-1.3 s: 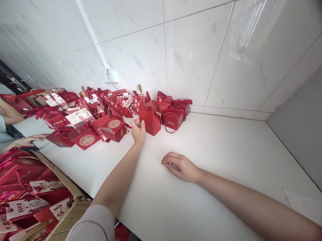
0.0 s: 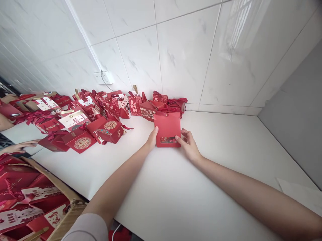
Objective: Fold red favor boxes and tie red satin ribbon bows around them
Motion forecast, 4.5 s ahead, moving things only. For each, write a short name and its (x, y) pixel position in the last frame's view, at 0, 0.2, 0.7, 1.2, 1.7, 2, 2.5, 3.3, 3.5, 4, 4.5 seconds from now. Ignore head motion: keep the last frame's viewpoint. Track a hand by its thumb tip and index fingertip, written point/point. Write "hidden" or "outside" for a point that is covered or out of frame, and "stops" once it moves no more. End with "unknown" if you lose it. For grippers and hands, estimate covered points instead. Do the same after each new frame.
red favor box with clear window: (168, 130) (167, 130) (166, 129) (172, 125) (173, 128) (173, 128) (173, 127) (169, 123) (172, 131) (180, 134) (179, 133)
left hand: (158, 126)/(166, 125) (157, 125)/(168, 127) (156, 124)/(164, 125) (168, 133)/(170, 127) (179, 144)/(180, 137) (179, 143)/(180, 137) (178, 144)/(179, 135) (156, 125)/(162, 119) (155, 129)/(158, 116) (178, 150)/(164, 120) (179, 144)/(167, 122)
right hand: (177, 136)/(179, 132) (174, 139)/(175, 131) (177, 136)/(177, 127) (187, 135)/(195, 117) (188, 132)/(195, 116) (187, 131)/(195, 116) (187, 132)/(194, 116) (181, 132)/(181, 122) (184, 130)/(186, 124) (185, 129)/(182, 124) (181, 135)/(187, 123)

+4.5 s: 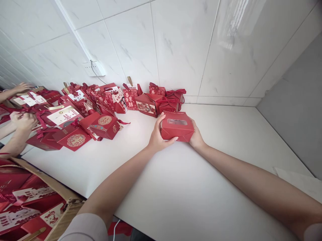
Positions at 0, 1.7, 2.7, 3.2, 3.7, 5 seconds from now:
red favor box with clear window: (177, 127) (173, 133) (171, 123) (174, 129) (174, 137) (185, 141)
right hand: (180, 129)/(185, 116) (171, 145)/(167, 137) (185, 123)/(183, 126) (173, 141)/(168, 138) (181, 128)/(181, 117) (186, 124)/(187, 127)

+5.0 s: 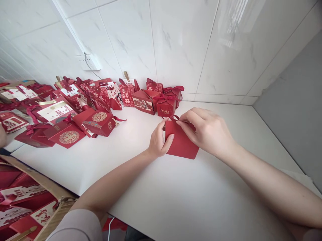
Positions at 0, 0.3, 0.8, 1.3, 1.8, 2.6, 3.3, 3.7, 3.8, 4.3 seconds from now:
red favor box with clear window: (181, 139) (181, 140) (179, 140) (171, 132) (171, 136) (174, 137) (172, 138) (172, 138) (172, 139) (174, 140)
right hand: (182, 122)/(183, 125) (181, 123)/(180, 125) (186, 114)/(183, 108) (180, 122)/(179, 107) (181, 121)/(182, 111) (179, 126)/(178, 119) (179, 125)/(178, 127) (180, 124)/(176, 124) (180, 124)/(175, 116) (177, 129)/(173, 102)

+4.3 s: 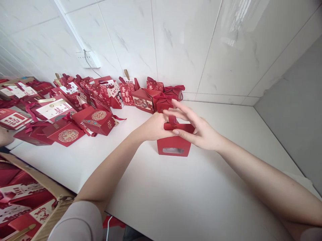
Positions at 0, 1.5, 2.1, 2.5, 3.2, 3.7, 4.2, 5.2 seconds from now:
left hand: (180, 133)/(175, 132) (180, 128)/(179, 131) (177, 129)/(173, 134) (179, 133)/(180, 128) (172, 124)/(175, 126) (171, 126)/(175, 126) (174, 126)/(174, 127) (175, 123)/(172, 130)
right hand: (177, 130)/(173, 102) (182, 124)/(179, 124) (178, 132)/(170, 127) (184, 125)/(177, 117) (182, 126)/(171, 123) (178, 130)/(175, 122) (179, 128)/(174, 122) (182, 126)/(179, 127)

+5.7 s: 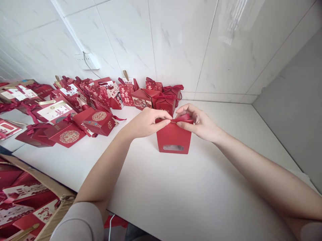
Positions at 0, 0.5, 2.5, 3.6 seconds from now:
left hand: (169, 121)/(172, 125) (172, 125)/(172, 127) (168, 156)/(170, 136) unknown

